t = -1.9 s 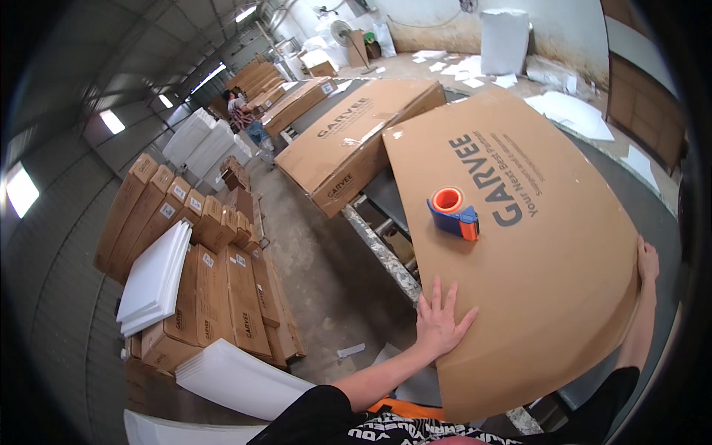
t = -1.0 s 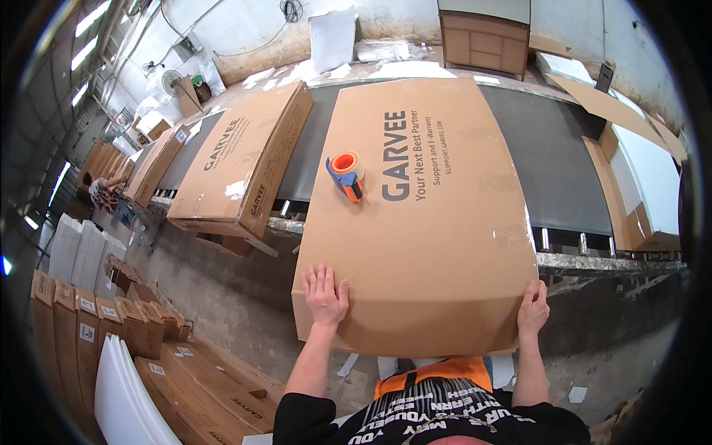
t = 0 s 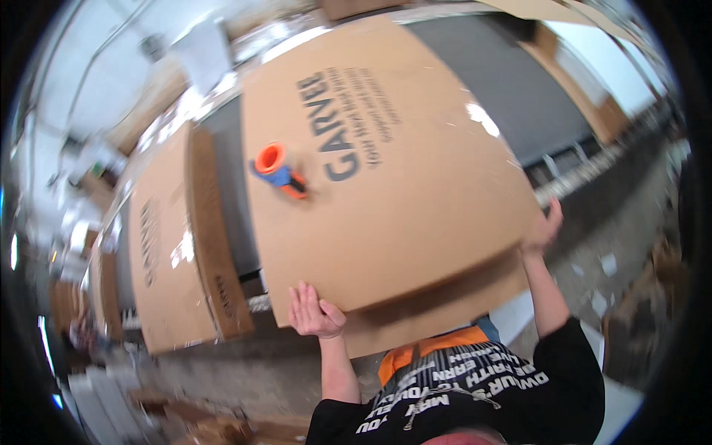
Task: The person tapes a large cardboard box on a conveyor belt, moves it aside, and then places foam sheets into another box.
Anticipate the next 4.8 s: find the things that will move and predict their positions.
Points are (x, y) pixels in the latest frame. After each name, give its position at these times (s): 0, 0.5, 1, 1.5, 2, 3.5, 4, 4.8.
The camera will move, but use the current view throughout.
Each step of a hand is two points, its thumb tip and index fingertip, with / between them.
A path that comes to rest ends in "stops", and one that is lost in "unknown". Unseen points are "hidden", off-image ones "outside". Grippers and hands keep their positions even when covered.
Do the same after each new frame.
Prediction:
large GARVEE cardboard box: (384, 178) (391, 178) (408, 172) (390, 155) (370, 148) (374, 165) (385, 162) (371, 169)
blue and orange tape dispenser: (278, 170) (278, 170) (278, 170) (278, 170) (276, 153) (532, 155) (515, 217) (496, 303)
left hand: (325, 304)/(313, 288) (384, 286)/(383, 248) (396, 299)/(380, 255) (411, 293)/(406, 256) (433, 262)/(424, 234) (486, 213)/(472, 162) (485, 213)/(505, 167) (441, 245)/(460, 206)
right hand: (533, 211)/(550, 201) (488, 250)/(483, 238) (519, 237)/(505, 240) (524, 207)/(521, 190) (276, 179)/(270, 150) (536, 150)/(524, 128) (519, 224)/(519, 215) (496, 310)/(503, 290)

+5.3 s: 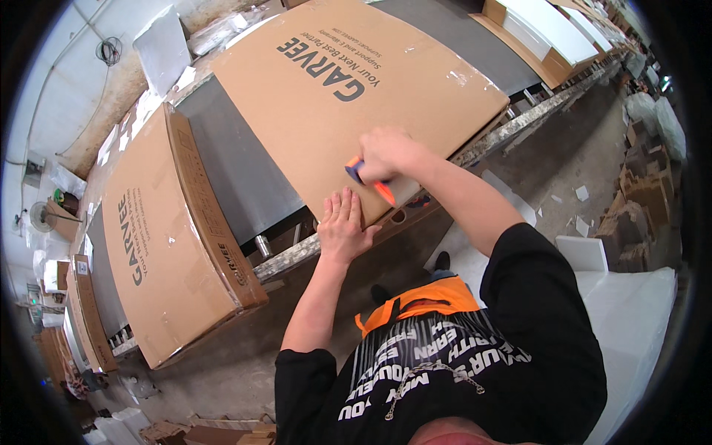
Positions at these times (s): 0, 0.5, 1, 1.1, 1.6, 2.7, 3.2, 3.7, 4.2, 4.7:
large GARVEE cardboard box: (356, 95) (351, 106) (345, 111) (344, 109) (378, 87) (342, 116) (345, 121) (334, 120) (333, 118) (342, 107)
blue and orange tape dispenser: (369, 178) (398, 240) (502, 98) (499, 116) (463, 164) (291, 240) (361, 255) (302, 273) (305, 256) (447, 291)
left hand: (376, 230)/(353, 195) (360, 232)/(339, 202) (387, 212)/(355, 174) (385, 215)/(354, 175) (487, 143)/(487, 143) (337, 245)/(341, 237) (324, 256)/(359, 210) (323, 234)/(352, 203) (320, 250)/(351, 212) (325, 258)/(340, 237)
right hand: (376, 173)/(375, 167) (411, 252)/(406, 236) (508, 91)/(492, 86) (501, 112)/(488, 111) (471, 164)/(467, 149) (287, 249)/(300, 240) (369, 260)/(378, 238) (299, 280)/(307, 258) (297, 259)/(311, 241) (445, 298)/(456, 280)

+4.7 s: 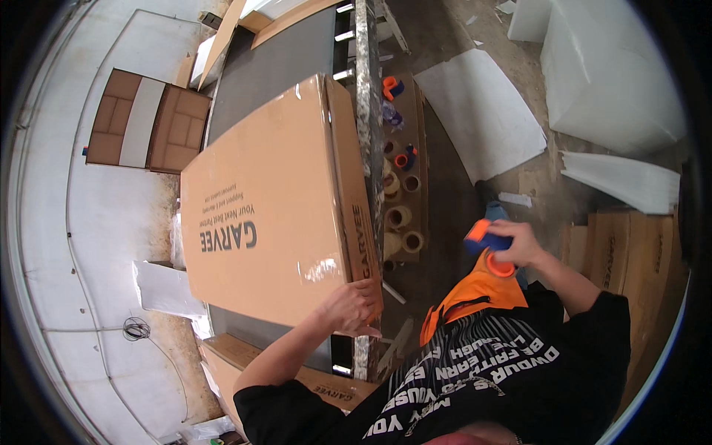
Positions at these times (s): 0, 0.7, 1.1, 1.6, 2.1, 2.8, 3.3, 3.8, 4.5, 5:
large GARVEE cardboard box: (273, 217) (262, 134) (254, 111) (232, 120) (227, 167) (232, 98) stops
blue and orange tape dispenser: (492, 247) (334, 52) (366, 118) (294, 71) (380, 176) (538, 0) outside outside outside outside
large GARVEE cardboard box: (278, 17) (278, 17) (278, 17) (278, 17) (278, 17) (278, 17) (278, 17) (291, 23) (300, 16) (296, 12)
left hand: (374, 335)/(372, 305) (341, 112)/(297, 103) (344, 110)/(319, 116) (342, 107)/(307, 108) (341, 110)/(335, 118) (345, 72)/(334, 78) outside outside outside (327, 7)/(329, 20)
right hand: (495, 255)/(489, 230) (346, 82)/(331, 85) (375, 123)/(366, 133) (314, 92)/(303, 105) (412, 177)/(389, 195) (541, 5)/(549, 1) outside outside outside outside

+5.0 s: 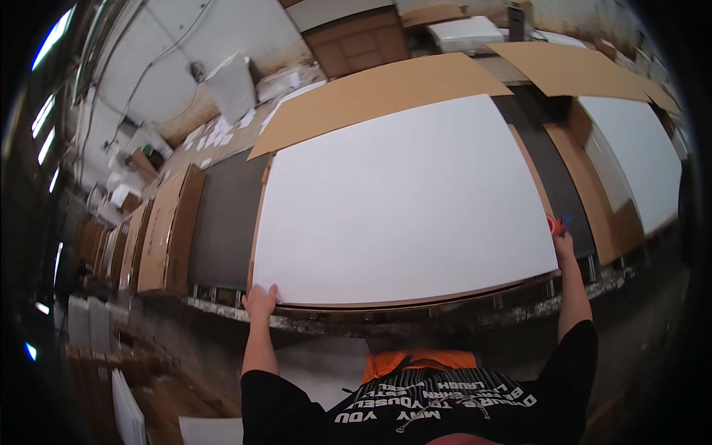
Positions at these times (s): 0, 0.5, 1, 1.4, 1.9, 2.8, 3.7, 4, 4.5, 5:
blue and orange tape dispenser: (557, 226) (545, 225) (524, 225) stops
large GARVEE cardboard box: (400, 195) (366, 205) (366, 201) (359, 203) (370, 200) (370, 200) (368, 231) (368, 224) (358, 222) (369, 241)
white foam sheet: (400, 206) (361, 217) (357, 214) (351, 217) (367, 214) (367, 214) (367, 214) (367, 214) hidden hidden
left hand: (276, 284)/(258, 287) (250, 281)/(241, 294) (265, 280)/(241, 281) (260, 285)/(248, 290) (271, 305)/(252, 288) (370, 314)/(348, 284) (375, 321)/(354, 293) (371, 319)/(350, 289) (364, 319)/(358, 298) (353, 337)/(353, 273)
right hand: (553, 233)/(558, 229) (515, 221)/(528, 204) (508, 225)/(523, 203) (506, 228)/(520, 208) (487, 269)/(503, 235) (467, 284)/(469, 247) (480, 86)/(483, 85) (506, 141)/(507, 138) (447, 323)/(449, 301) (449, 315)/(457, 299)

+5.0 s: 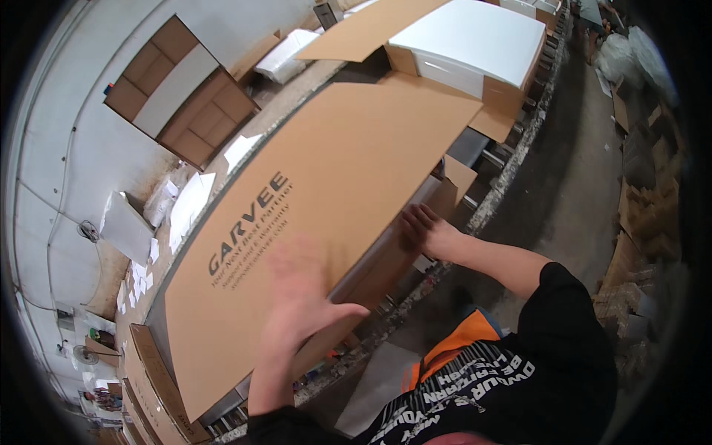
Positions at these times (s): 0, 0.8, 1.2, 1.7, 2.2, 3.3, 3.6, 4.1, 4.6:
blue and orange tape dispenser: (439, 168) hidden hidden hidden (507, 173) (474, 277) (324, 279) (368, 335) (266, 354)
large GARVEE cardboard box: (311, 239) (342, 212) (356, 202) (327, 210) (287, 282) (303, 280) (290, 281) (277, 299) (251, 317)
left hand: (354, 301)/(310, 246) (386, 289)/(372, 242) (393, 279)/(375, 235) (396, 289)/(374, 242) (405, 271)/(385, 227) (320, 357)/(309, 319) (323, 351)/(311, 319) (323, 348)/(313, 318) (278, 392)/(256, 369)
right hand: (413, 240)/(407, 223) (412, 221)/(408, 211) (413, 223)/(409, 211) (414, 180)/(412, 168) (503, 171)/(501, 157) (479, 284)/(470, 258) (333, 279)/(321, 258) (369, 347)/(373, 334) (269, 354)/(257, 332)

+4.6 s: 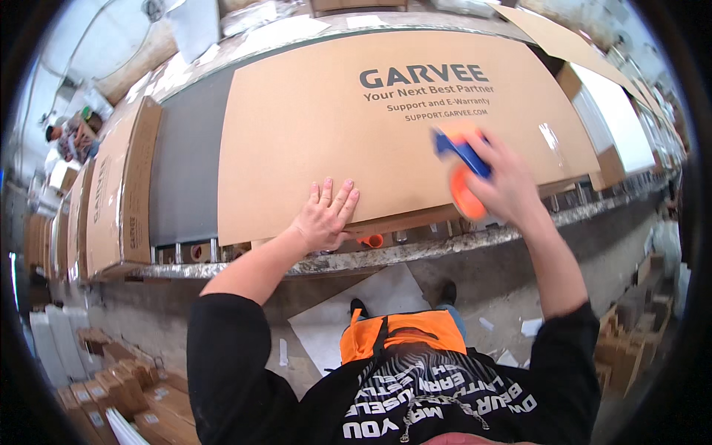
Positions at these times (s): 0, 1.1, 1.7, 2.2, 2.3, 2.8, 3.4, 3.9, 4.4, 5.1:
blue and orange tape dispenser: (464, 172) (300, 201) (318, 266) (329, 262) (389, 224) (384, 221) (437, 211) (562, 181) (589, 235) (545, 169)
large GARVEE cardboard box: (400, 133) (366, 153) (352, 154) (359, 147) (359, 147) (359, 147) (419, 141) (443, 134) (385, 133) (358, 140)
left hand: (344, 235)/(353, 191) (314, 238)/(276, 186) (281, 215)/(288, 204) (278, 238)/(285, 241) (242, 245)/(244, 244) (245, 234)/(213, 238) (272, 231)/(259, 212) (525, 192)/(518, 157) (527, 198)/(528, 159) (328, 224)/(304, 181)
right hand: (468, 174)/(466, 145) (288, 185)/(301, 179) (338, 290)/(318, 251) (374, 275)/(326, 258) (422, 249)/(375, 237) (419, 243)/(380, 228) (446, 230)/(434, 214) (557, 198)/(554, 192) (587, 237)/(576, 215) (557, 165)/(545, 164)

